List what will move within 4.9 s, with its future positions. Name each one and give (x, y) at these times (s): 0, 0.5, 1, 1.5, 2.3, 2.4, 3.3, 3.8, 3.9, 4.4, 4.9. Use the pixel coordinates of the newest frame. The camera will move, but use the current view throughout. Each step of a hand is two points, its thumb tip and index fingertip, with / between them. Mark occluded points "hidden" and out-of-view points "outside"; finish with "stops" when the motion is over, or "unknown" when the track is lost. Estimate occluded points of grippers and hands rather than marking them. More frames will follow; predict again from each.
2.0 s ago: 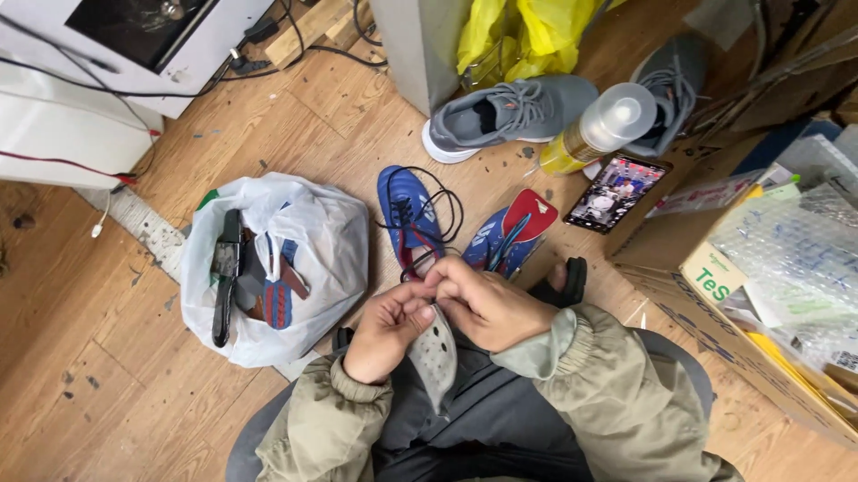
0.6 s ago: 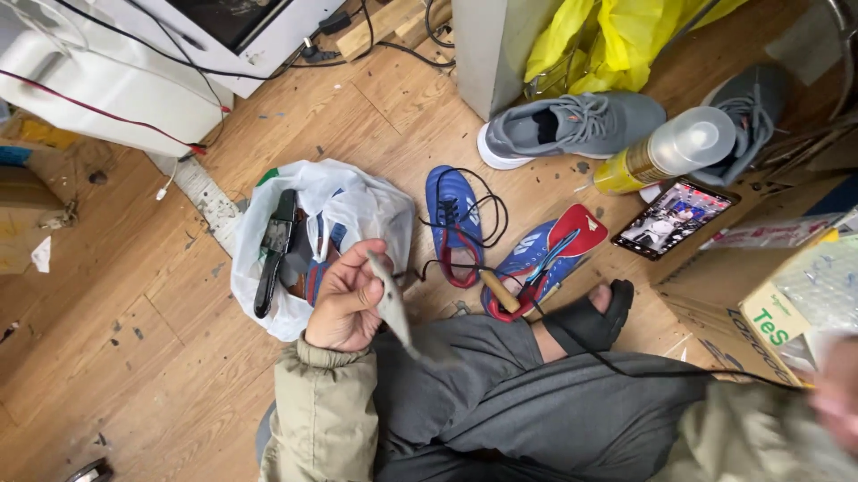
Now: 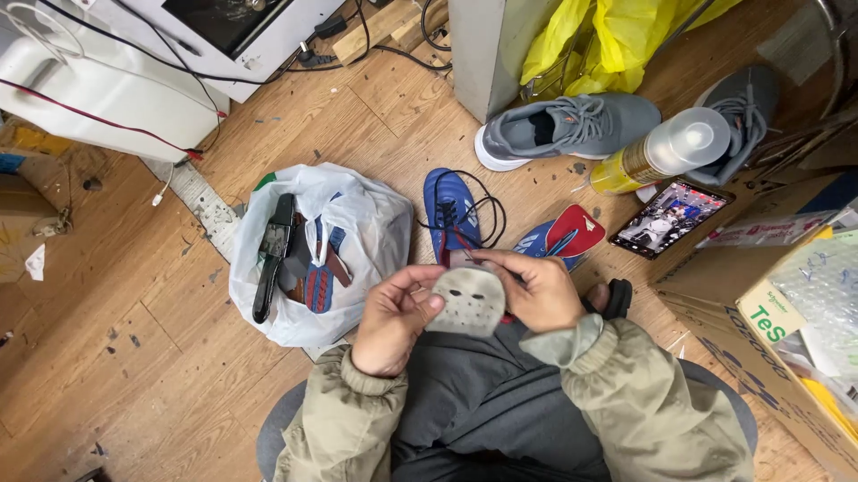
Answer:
grey perforated shoe tongue: (466, 301) (484, 315) (486, 320) (484, 320) (486, 293) (483, 290) (479, 302) (476, 280) (475, 286) (482, 271) (486, 273)
black shoelace: (453, 260) (448, 270) (449, 271) (455, 272) (453, 267) (472, 286) (472, 291) (472, 283) (488, 283) (474, 285) (498, 308)
left hand: (446, 297)/(444, 273) (464, 302)/(453, 285) (465, 302)/(458, 289) (463, 295)/(458, 289) (469, 287)/(470, 279) (466, 289)/(466, 278) (471, 297)/(477, 279) (459, 293)/(465, 270) stops
right hand: (489, 267)/(474, 261) (472, 285)/(464, 290) (475, 300)/(470, 295) (476, 299)/(470, 294) (485, 291)/(478, 274) (478, 291)/(472, 274) (478, 298)/(473, 291) (475, 283)/(472, 282) (478, 283)/(476, 280) (475, 285)/(474, 278) (482, 295)/(478, 288)

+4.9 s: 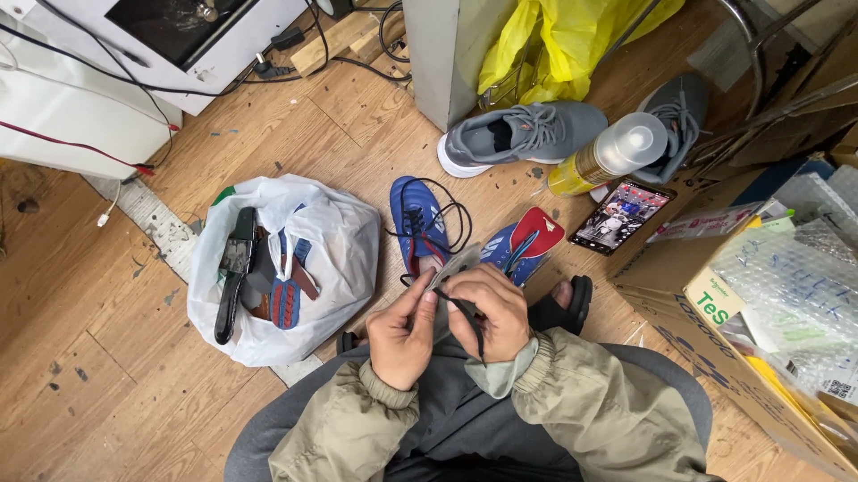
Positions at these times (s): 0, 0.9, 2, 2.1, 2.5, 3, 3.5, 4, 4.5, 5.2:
grey perforated shoe tongue: (450, 278) (456, 284) (462, 282) (461, 279) (469, 283) (464, 275) (465, 280) (463, 281) (461, 296) (460, 284)
black shoelace: (464, 312) (482, 322) (466, 325) (462, 329) (460, 325) (464, 335) (473, 334) (454, 331) (460, 333) (471, 333)
left hand: (427, 300)/(431, 278) (433, 304)/(439, 284) (434, 305)/(441, 283) (433, 307)/(438, 284) (440, 309)/(439, 282) (442, 311)/(440, 285) (441, 309)/(441, 283) (435, 307)/(435, 282) stops
right hand: (446, 299)/(442, 293) (453, 296)/(445, 293) (455, 307)/(444, 303) (449, 311)/(445, 304) (449, 309)/(453, 303) (444, 310)/(449, 298) (441, 317)/(452, 301) (444, 320)/(451, 310) (447, 331)/(458, 320) (437, 326)/(451, 303)

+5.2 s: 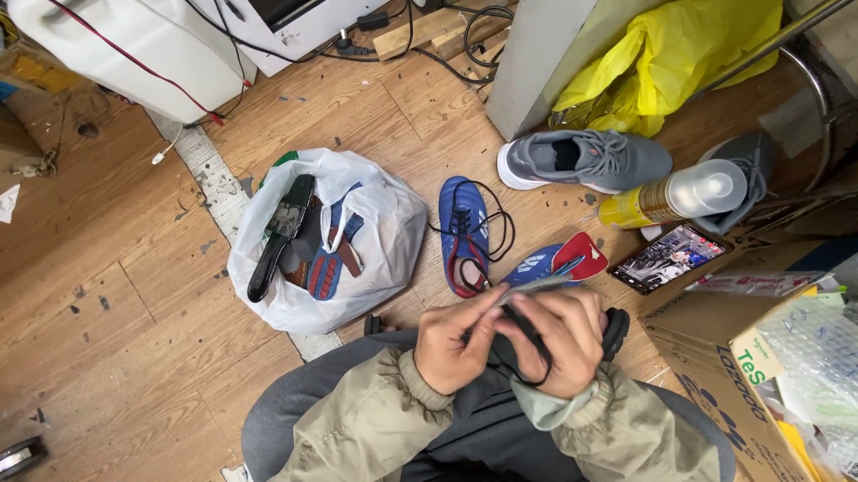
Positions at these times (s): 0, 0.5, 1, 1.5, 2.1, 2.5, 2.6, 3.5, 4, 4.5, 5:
grey perforated shoe tongue: (530, 289) (524, 295) (532, 303) (531, 311) (539, 317) (515, 306) (517, 318) (414, 244) (389, 221) (414, 215) (522, 257)
black shoelace: (534, 339) (514, 327) (519, 334) (510, 338) (518, 297) (501, 328) (500, 332) (591, 320) (538, 356) (514, 327) (600, 372)
left hand: (492, 311)/(499, 284) (492, 310)/(501, 284) (498, 317)/(506, 288) (493, 311)/(502, 288) (502, 325)/(514, 298) (484, 309)/(492, 286) (484, 308)/(492, 284) (390, 251)/(397, 231) (368, 236)/(357, 211) (395, 241)/(384, 223) (491, 302)/(517, 284)
right hand: (499, 326)/(518, 306) (506, 341)/(520, 328) (511, 357)/(521, 344) (514, 353)/(518, 337) (510, 345)/(507, 338) (502, 358)/(506, 343) (499, 357)/(507, 348) (761, 412)/(750, 386) unknown

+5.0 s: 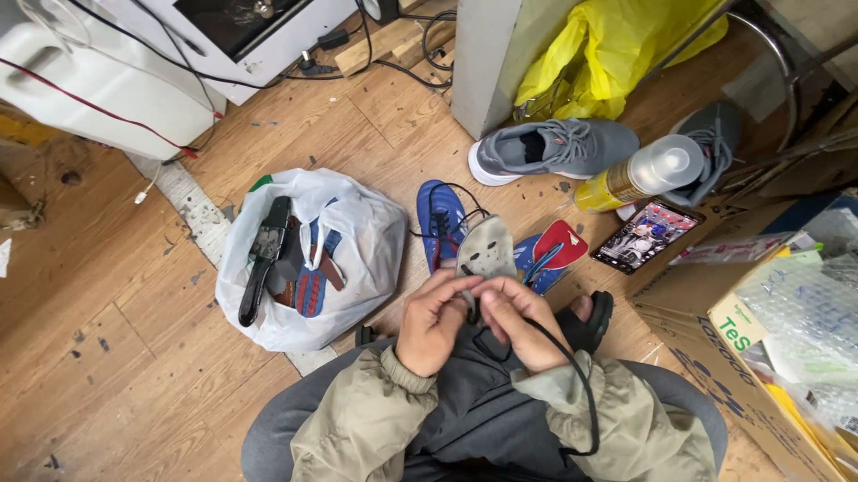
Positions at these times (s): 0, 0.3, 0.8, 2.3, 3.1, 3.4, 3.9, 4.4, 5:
grey perforated shoe tongue: (485, 254) (505, 274) (507, 279) (444, 250) (452, 253) (475, 267) (488, 277) (500, 284) (511, 286)
black shoelace: (570, 359) (552, 383) (546, 383) (543, 279) (514, 267) (466, 306) (475, 306) stops
left hand: (459, 302)/(481, 282) (500, 326)/(504, 301) (489, 304)/(495, 308) (431, 276)/(403, 253) (432, 278)/(403, 240) (455, 302)/(451, 277) (473, 312)/(473, 287) (476, 314)/(482, 292) (479, 314)/(487, 293)
right hand: (489, 298)/(475, 293) (512, 302)/(509, 277) (504, 308)/(507, 282) (663, 340)/(622, 337) (499, 299)/(482, 310) (491, 316)/(484, 312) (489, 317)/(495, 327) (489, 312)/(495, 318) (493, 310)/(498, 307)

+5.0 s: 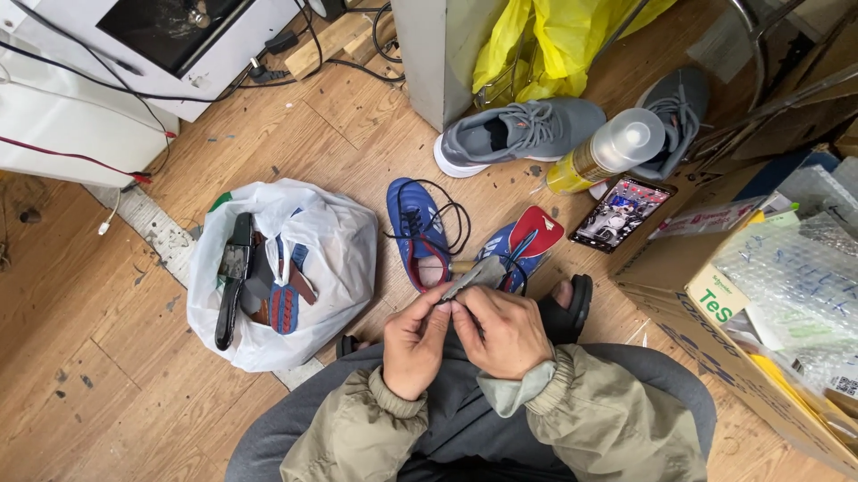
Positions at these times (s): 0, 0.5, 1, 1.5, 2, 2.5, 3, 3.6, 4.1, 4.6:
grey perforated shoe tongue: (475, 278) (486, 324) (485, 336) (479, 322) (462, 292) (460, 290) (361, 257) (462, 309) (473, 308) (477, 314)
black shoelace: (445, 303) (486, 351) (467, 359) (469, 355) (448, 318) (441, 312) (376, 282) (429, 314) (438, 305) (421, 262)
left hand: (447, 310)/(452, 287) (449, 320)/(458, 307) (459, 328)/(467, 321) (451, 314)/(456, 306) (436, 291)/(437, 285) (427, 290)/(431, 282) (313, 263)/(310, 248) (430, 294)/(435, 282) (443, 297)/(448, 289) (448, 301)/(454, 294)
right hand: (456, 307)/(460, 303) (493, 304)/(475, 297) (465, 316)/(464, 302) (463, 308)/(458, 287) (441, 285)/(432, 259) (446, 270)/(443, 261) (446, 329)/(437, 326) (460, 279)/(440, 250) (448, 288)/(451, 279) (455, 264)/(449, 264)

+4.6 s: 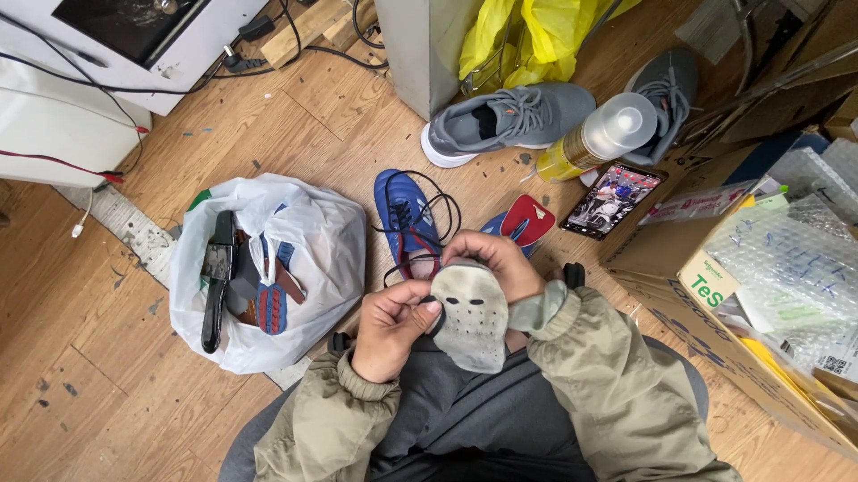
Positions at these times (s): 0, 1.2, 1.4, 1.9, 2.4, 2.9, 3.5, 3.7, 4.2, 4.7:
grey perforated shoe tongue: (469, 315) (471, 303) (473, 302) (425, 282) (431, 295) (219, 292) (420, 290) (439, 294) (457, 324) (456, 310)
black shoelace: (409, 262) (433, 300) (436, 304) (383, 302) (386, 305) (370, 289) (378, 301) (399, 310) (418, 322) (420, 323)
left hand: (439, 302)/(444, 295) (438, 303)/(441, 293) (439, 304)/(443, 293) (386, 299)/(386, 278) (382, 300)/(381, 279) (201, 328)/(183, 302) (363, 295)/(363, 274) (394, 302)/(398, 281) (419, 321)/(427, 301) (419, 314)/(424, 297)
right hand: (444, 264)/(438, 264) (440, 278)/(437, 273) (438, 283)/(425, 259) (421, 310)/(424, 282) (434, 292)/(423, 273) (437, 319)/(421, 287) (447, 272)/(435, 259) (444, 315)/(445, 302) (427, 279)/(420, 279) (427, 298)/(415, 276)

